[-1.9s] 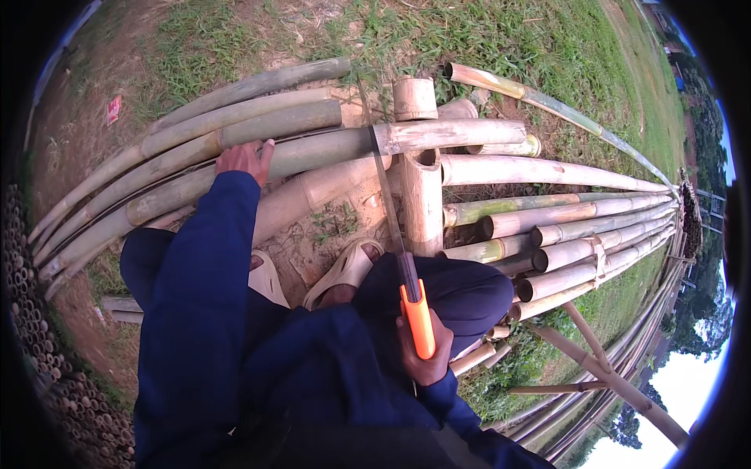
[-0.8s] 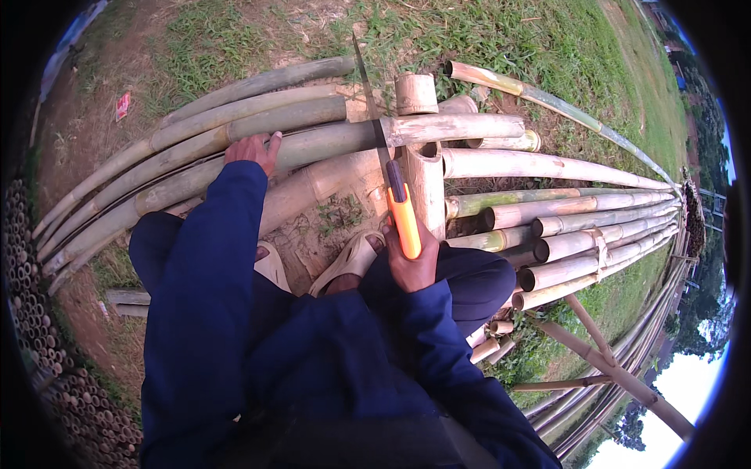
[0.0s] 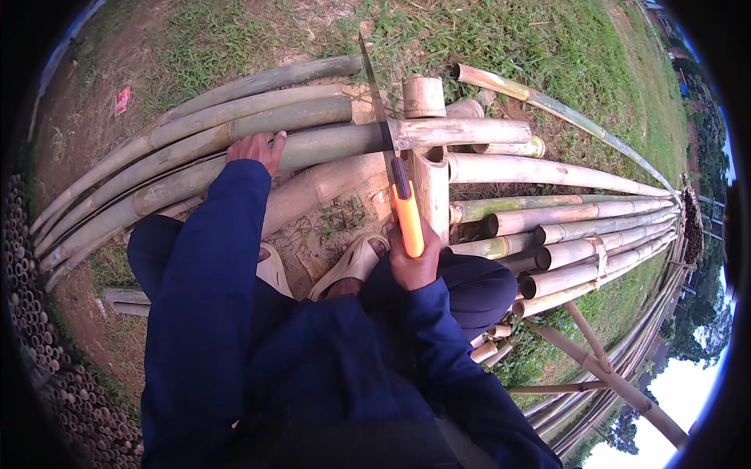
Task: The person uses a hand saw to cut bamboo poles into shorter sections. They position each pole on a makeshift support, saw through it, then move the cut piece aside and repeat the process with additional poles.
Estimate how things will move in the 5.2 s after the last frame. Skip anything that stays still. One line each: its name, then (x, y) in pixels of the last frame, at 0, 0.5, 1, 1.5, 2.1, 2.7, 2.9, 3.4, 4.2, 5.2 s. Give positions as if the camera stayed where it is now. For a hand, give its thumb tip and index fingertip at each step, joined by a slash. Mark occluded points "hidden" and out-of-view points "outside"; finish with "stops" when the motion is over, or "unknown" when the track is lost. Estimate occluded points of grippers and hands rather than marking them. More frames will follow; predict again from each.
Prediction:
hand saw with orange handle: (394, 164) (391, 170) (391, 171) (390, 122) (401, 151) (391, 120) (415, 223) (419, 225) (407, 196) (420, 227)
long green bamboo pole: (205, 177) (205, 178) (195, 182) (185, 152) (187, 152) (186, 149) (183, 158) (182, 155) (187, 158) (176, 157)
left hand: (282, 135)/(268, 140) (281, 135)/(268, 140) (263, 178)/(259, 145) (259, 143)/(256, 103) (261, 142)/(257, 105) (260, 141)/(257, 104) (259, 145)/(255, 107) (258, 143)/(255, 106) (260, 151)/(255, 115) (259, 146)/(258, 105)
right hand: (390, 226)/(396, 229) (387, 234)/(393, 229) (389, 231)/(396, 232) (391, 188)/(398, 188) (403, 220)/(410, 215) (389, 188)/(400, 182) (412, 302)/(422, 278) (416, 291)/(425, 273) (400, 267)/(410, 252) (421, 300)/(429, 288)

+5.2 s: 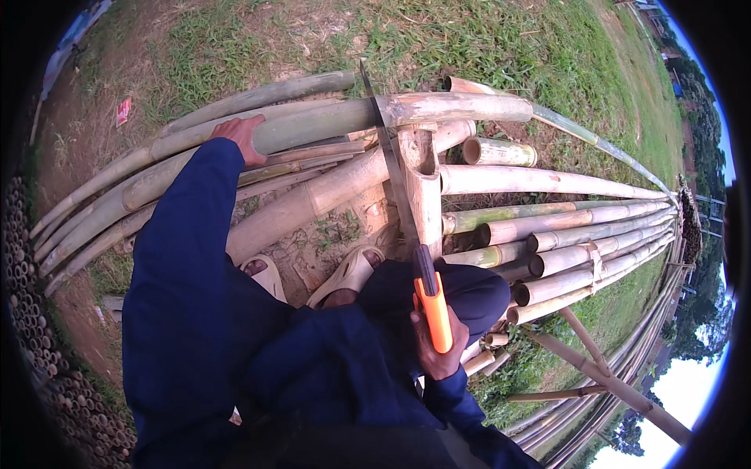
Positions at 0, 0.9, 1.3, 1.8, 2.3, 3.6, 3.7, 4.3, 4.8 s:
hand saw with orange handle: (414, 240) (419, 237) (410, 207) (417, 225) (417, 235) (423, 229) (411, 199) (395, 151) (399, 165)
long green bamboo pole: (180, 168) (172, 173) (172, 176) (173, 172) (178, 180) (178, 171) (175, 175) (173, 185) (164, 179)
left hand: (260, 160)/(259, 120) (261, 164)/(263, 126) (262, 162)/(260, 123) (264, 167)/(264, 130) (264, 164)/(264, 124) (268, 158)/(266, 127) (268, 166)/(266, 135) (264, 168)/(267, 133) (259, 160)/(259, 130)
right hand: (414, 311)/(422, 299) (423, 307)/(430, 292) (413, 277)/(419, 262) (418, 303)/(428, 276) (421, 300)/(428, 285) (427, 303)/(437, 295) (415, 269)/(422, 264) (395, 222)/(403, 224) (396, 243)/(404, 238)

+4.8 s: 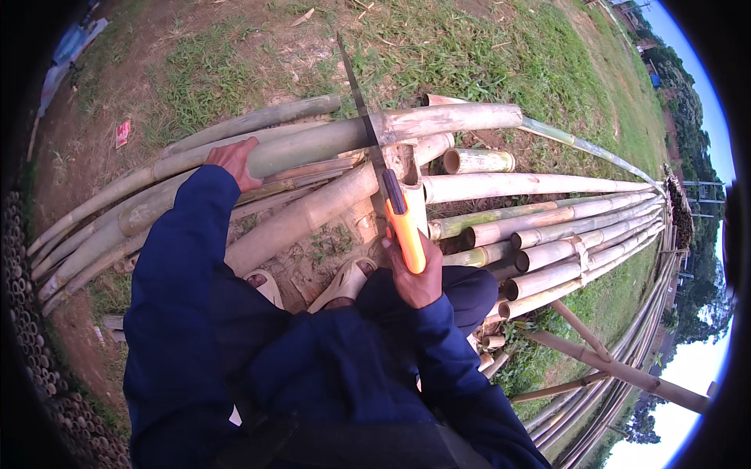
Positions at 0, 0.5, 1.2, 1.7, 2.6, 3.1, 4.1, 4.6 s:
hand saw with orange handle: (385, 174) (385, 177) (402, 237) (402, 229) (399, 240) stops
right hand: (387, 243)/(393, 239) (389, 247)/(395, 242) (410, 293)/(413, 280) (409, 296)/(415, 280) (405, 299)/(411, 288) (408, 305)/(412, 291) (408, 308)/(412, 297) (405, 303)/(410, 287)

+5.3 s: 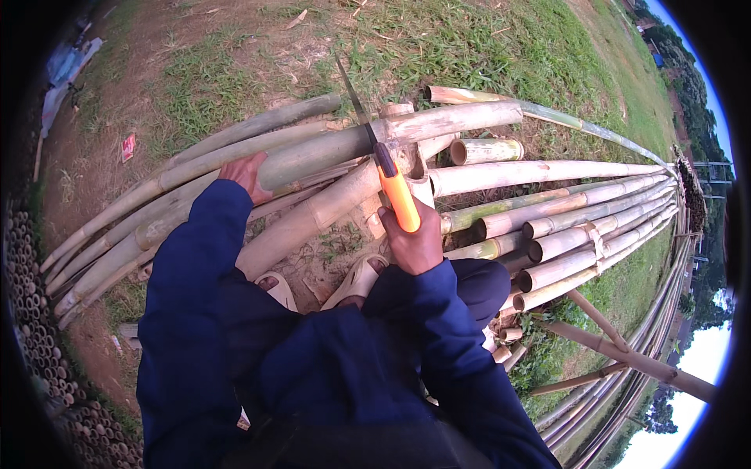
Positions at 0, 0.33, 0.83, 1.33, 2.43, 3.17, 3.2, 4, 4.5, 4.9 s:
hand saw with orange handle: (381, 154) (397, 224) (398, 218) (392, 209) (385, 178) (401, 222) (395, 203) (373, 165) (396, 215) (384, 170)
right hand: (385, 219)/(393, 219) (409, 291)/(413, 281) (408, 284)/(413, 275) (404, 276)/(408, 265) (390, 245)/(395, 243) (409, 283)/(412, 271) (402, 265)/(405, 257) (386, 223)/(390, 221) (406, 280)/(413, 273) (396, 247)/(404, 244)

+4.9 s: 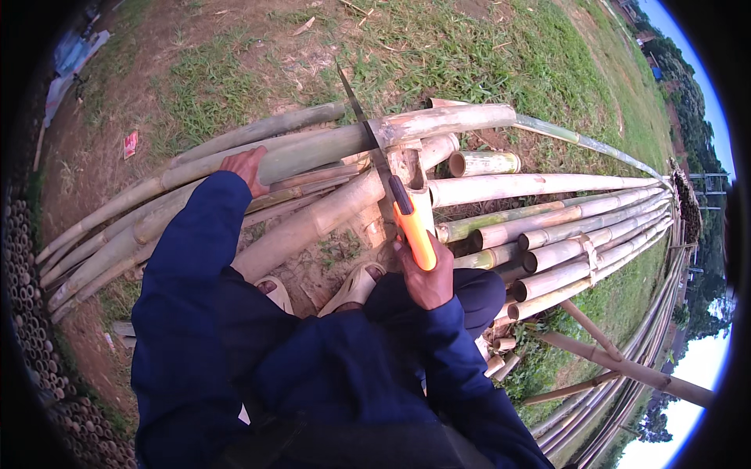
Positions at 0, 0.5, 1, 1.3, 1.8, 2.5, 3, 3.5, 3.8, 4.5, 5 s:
hand saw with orange handle: (390, 179) (386, 179) (391, 210) (379, 161) (379, 162) (400, 232) (399, 234) (406, 248) (380, 170) (391, 229) (389, 208)
long green bamboo pole: (178, 204) (176, 208) (174, 207) (176, 211) (178, 210) (175, 209) (175, 210) (175, 211) (177, 214) (175, 217) (170, 226)
left hand: (262, 186)/(262, 153) (259, 191)/(258, 161) (256, 191)/(254, 159) (257, 194)/(256, 161) (259, 194)/(257, 163) (259, 198)/(258, 164) (257, 193)/(254, 159) (259, 194)/(256, 159) (261, 197)/(261, 163) (259, 199)/(258, 160) (263, 206)/(261, 170)
right hand: (398, 255)/(406, 252) (397, 252)/(402, 249) (401, 277)/(406, 268) (387, 234)/(393, 235) (389, 233)/(394, 233) (409, 293)/(413, 282) (410, 298)/(414, 288) (412, 306)/(416, 291) (390, 237)/(395, 238) (396, 294)/(397, 278) (389, 268)/(390, 258)

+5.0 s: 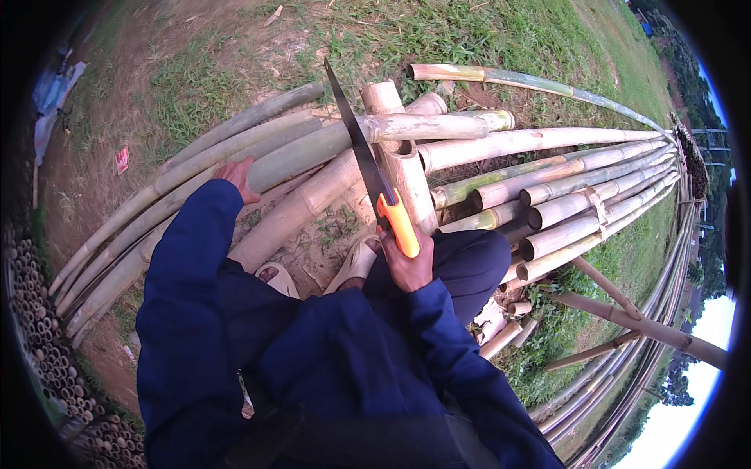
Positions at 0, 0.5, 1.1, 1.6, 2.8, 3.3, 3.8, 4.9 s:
hand saw with orange handle: (374, 177) (375, 218) (384, 198) (495, 159) (462, 179) stops
long green bamboo pole: (167, 230) (164, 232) (158, 230) (174, 225) (250, 181) stops
short pale bamboo section: (427, 127) (427, 127) (427, 127) (427, 127) (428, 128) (590, 285) (511, 353) hidden
left hand: (254, 196)/(248, 161) (253, 192)/(248, 160) (248, 191)/(243, 156) (260, 199)/(256, 167) (172, 226)/(159, 204) (173, 199)/(176, 185) (166, 193)/(170, 187) (301, 59)/(301, 52)
right hand: (383, 238)/(383, 228) (385, 286)/(387, 278) (398, 273)/(401, 254) (454, 186)/(469, 178) (388, 111)/(387, 128) (570, 303)/(555, 281) (477, 368)/(482, 369) (448, 247)/(458, 229)

